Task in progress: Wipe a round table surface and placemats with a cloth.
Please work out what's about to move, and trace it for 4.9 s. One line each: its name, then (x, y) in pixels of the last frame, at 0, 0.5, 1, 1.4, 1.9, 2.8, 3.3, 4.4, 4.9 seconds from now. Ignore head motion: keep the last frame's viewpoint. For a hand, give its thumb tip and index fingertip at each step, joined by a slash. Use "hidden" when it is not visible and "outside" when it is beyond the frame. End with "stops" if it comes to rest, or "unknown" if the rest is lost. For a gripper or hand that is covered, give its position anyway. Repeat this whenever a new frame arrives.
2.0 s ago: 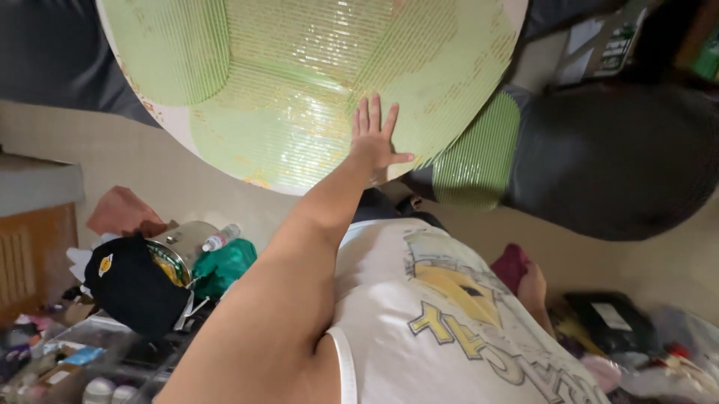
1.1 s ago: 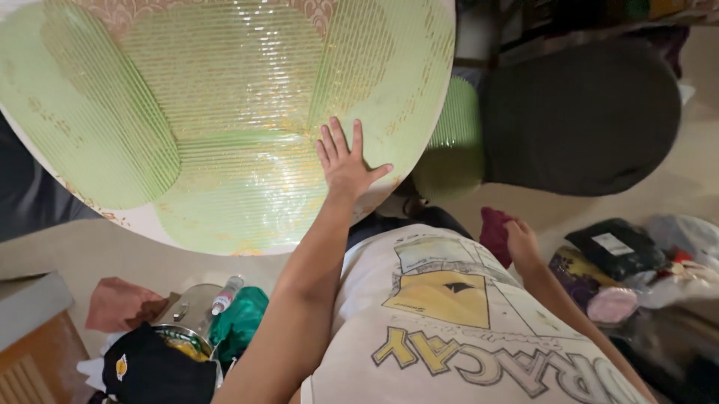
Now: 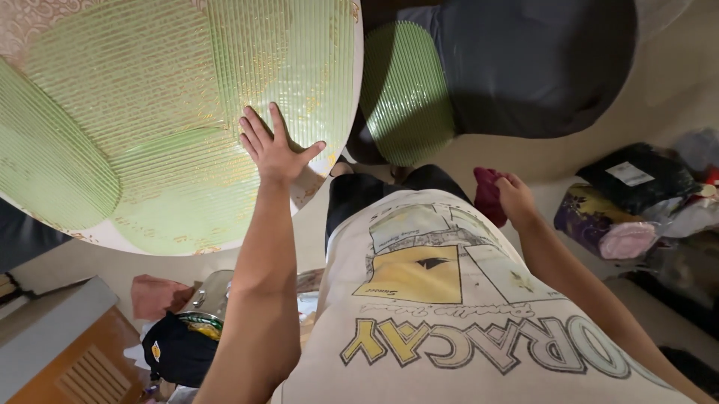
magenta cleaning cloth: (488, 194) (486, 200) (486, 188) (495, 190) (513, 194) (512, 202) (513, 167) (293, 207) (261, 209)
green striped oval placemat: (404, 94) (404, 94) (404, 94) (404, 94) (387, 77) (404, 89) (328, 101) (104, 243) (100, 173)
left hand: (325, 147)/(269, 103) (343, 134)/(305, 103) (402, 190)/(402, 181) (394, 162)/(388, 156) (372, 120)/(345, 125) (365, 132)/(361, 117) (290, 186)/(279, 173) (97, 305)/(98, 293) (60, 219)/(58, 207)
right hand: (500, 180)/(494, 177) (495, 184)/(489, 181) (496, 182)/(492, 175) (505, 177)/(498, 177) (527, 178)/(518, 181) (516, 181)/(509, 185) (511, 135)/(499, 153) (274, 172)/(275, 196) (238, 176)/(244, 200)

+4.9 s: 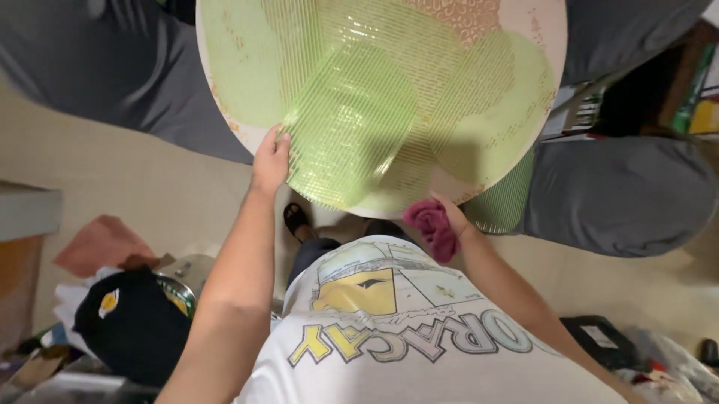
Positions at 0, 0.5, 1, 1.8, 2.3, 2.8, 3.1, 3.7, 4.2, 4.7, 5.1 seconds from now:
magenta cleaning cloth: (433, 228) (422, 213) (392, 182) (390, 91) (362, 120) (331, 154) (398, 96) (400, 119) (392, 96) (382, 94) (336, 145)
green striped oval placemat: (351, 126) (344, 100) (354, 89) (361, 68) (383, 97) (385, 113) (389, 107) (387, 119) (376, 118) (362, 102) (354, 105)
left hand: (287, 137)/(283, 126) (299, 133)/(276, 105) (317, 149)/(302, 106) (319, 175)/(325, 121) (325, 171)/(321, 108) (319, 182)/(316, 117) (322, 181)/(315, 113) (314, 171)/(305, 109) (321, 173)/(312, 103) (327, 172)/(317, 104) (317, 167)/(320, 105)
right hand: (435, 192)/(419, 212) (445, 190)/(432, 192) (404, 162)/(405, 161) (378, 106)/(380, 97) (354, 141)/(361, 122) (336, 170)/(331, 161) (385, 111)/(399, 100) (387, 132)/(400, 122) (372, 112)/(377, 100) (380, 108)/(378, 91) (339, 161)/(336, 150)

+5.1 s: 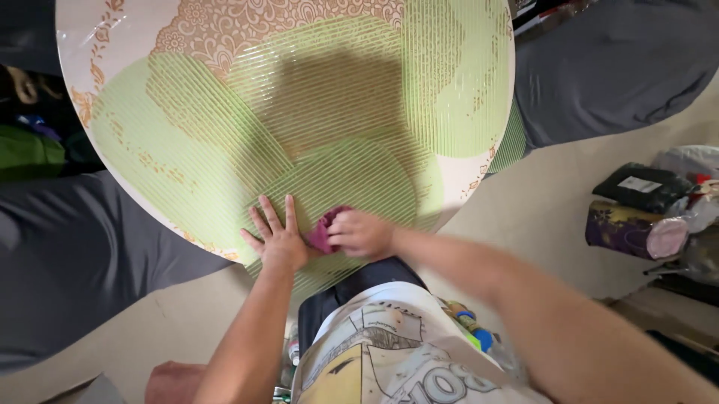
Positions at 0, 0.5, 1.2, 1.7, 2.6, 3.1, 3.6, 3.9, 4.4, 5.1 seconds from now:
magenta cleaning cloth: (328, 230) (309, 215) (322, 189) (343, 217) (323, 154) (351, 147) (341, 145) (331, 218) (310, 215) (349, 133)
green striped oval placemat: (330, 218) (326, 209) (333, 215) (332, 217) (335, 216) (333, 220) (332, 219) (331, 211) (329, 209) (324, 196)
left hand: (322, 250)/(285, 195) (331, 248)/(278, 194) (337, 251)/(282, 198) (332, 254)/(279, 198) (338, 253)/(282, 198) (342, 249)/(287, 195) (342, 247)/(286, 194) (338, 244)/(284, 192) (339, 251)/(281, 196) (334, 249)/(277, 186)
right hand: (341, 242)/(332, 236) (323, 233)/(314, 225) (329, 212)/(321, 205) (352, 239)/(346, 235) (320, 174)/(320, 168) (340, 167)/(344, 167) (331, 165)/(331, 149) (348, 231)/(332, 223) (324, 236)/(307, 223) (356, 149)/(350, 136)

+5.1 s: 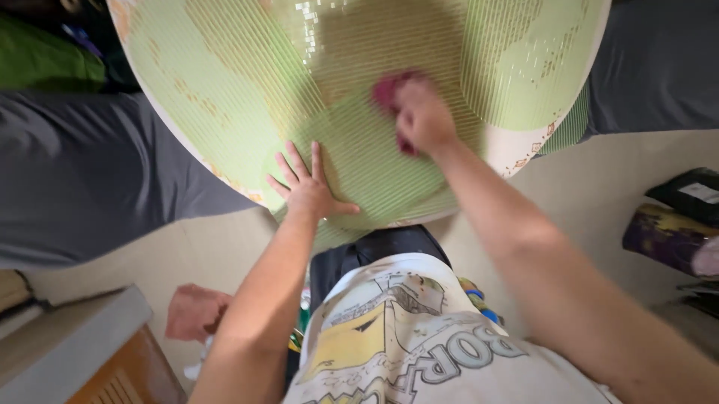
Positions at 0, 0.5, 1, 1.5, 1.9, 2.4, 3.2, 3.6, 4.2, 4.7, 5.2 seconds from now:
magenta cleaning cloth: (395, 97) (439, 128) (404, 95) (360, 113) (388, 109) (355, 178) (430, 183) (425, 168) (397, 165) (363, 171) (372, 202)
green striped oval placemat: (357, 160) (355, 158) (356, 165) (348, 161) (350, 163) (351, 164) (355, 143) (361, 145) (366, 162) (365, 160) (361, 155)
left hand: (359, 215)/(311, 143) (358, 213)/(312, 140) (357, 217)/(317, 142) (356, 212)/(312, 138) (355, 215)/(312, 140) (353, 217)/(315, 140) (361, 179)/(302, 163) (345, 141)/(323, 111) (346, 197)/(307, 157) (351, 217)/(305, 151) (353, 217)/(307, 151)
right hand: (400, 115)/(396, 100) (440, 141)/(439, 129) (402, 115)/(399, 103) (365, 130)/(361, 118) (384, 127)/(383, 117) (366, 191)/(361, 190) (436, 181)/(435, 169) (437, 165)/(441, 153) (398, 185)/(395, 172) (379, 185)/(372, 185) (396, 187)/(392, 188)

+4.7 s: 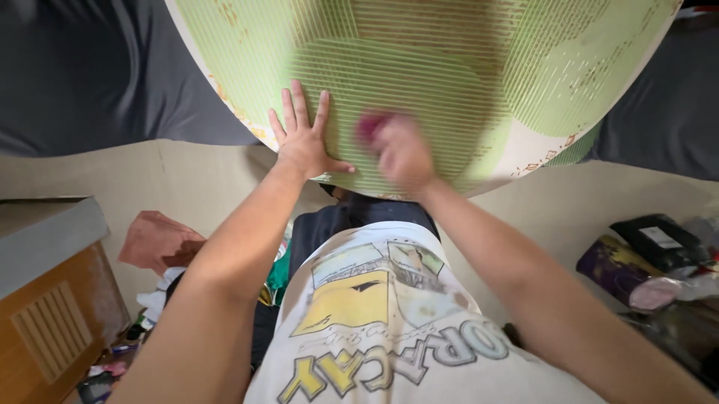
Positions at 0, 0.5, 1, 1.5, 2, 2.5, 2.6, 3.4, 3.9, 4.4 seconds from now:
magenta cleaning cloth: (376, 129) (378, 163) (392, 177) (400, 163) (410, 141) (399, 121) (422, 63) (410, 164) (430, 110) (440, 113)
green striped oval placemat: (382, 117) (379, 110) (378, 110) (379, 112) (380, 118) (371, 122) (366, 122) (368, 124) (375, 123) (386, 119)
right hand: (389, 148)/(382, 146) (406, 154)/(402, 153) (405, 192)/(392, 180) (414, 176)/(404, 164) (424, 160)/(410, 149) (417, 132)/(405, 117) (417, 96)/(413, 76) (417, 178)/(411, 170) (442, 125)/(436, 118) (447, 136)/(439, 124)

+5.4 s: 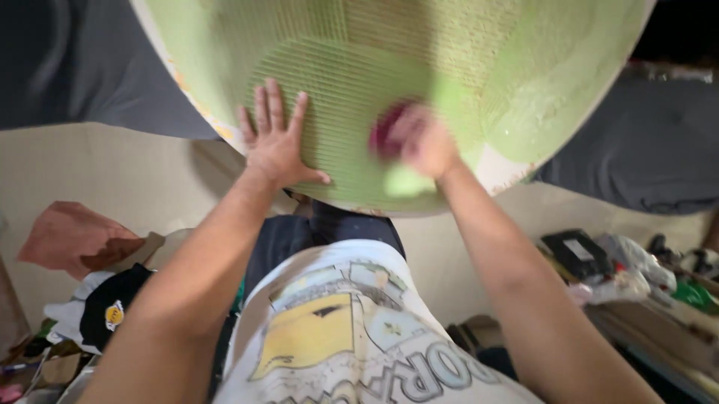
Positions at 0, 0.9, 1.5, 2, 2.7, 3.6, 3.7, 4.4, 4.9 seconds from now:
magenta cleaning cloth: (392, 129) (316, 117) (438, 173) (401, 193) (381, 122) (340, 185) (365, 165) (391, 65) (378, 67)
green striped oval placemat: (351, 121) (355, 127) (341, 125) (327, 88) (346, 147) (359, 119) (352, 123) (341, 135) (342, 133)
left hand: (327, 187)/(302, 92) (323, 179)/(291, 92) (314, 174)/(280, 132) (334, 164)/(324, 127) (306, 154)/(298, 113) (318, 167)/(309, 72) (312, 175)/(307, 79) (306, 184)/(294, 88) (309, 181)/(296, 89)
right hand: (400, 142)/(391, 130) (335, 139)/(326, 129) (456, 168)/(456, 149) (416, 187)/(413, 169) (378, 142)/(393, 125) (355, 188)/(342, 174) (374, 183)/(360, 171) (382, 94)/(390, 72) (374, 99)/(379, 75)

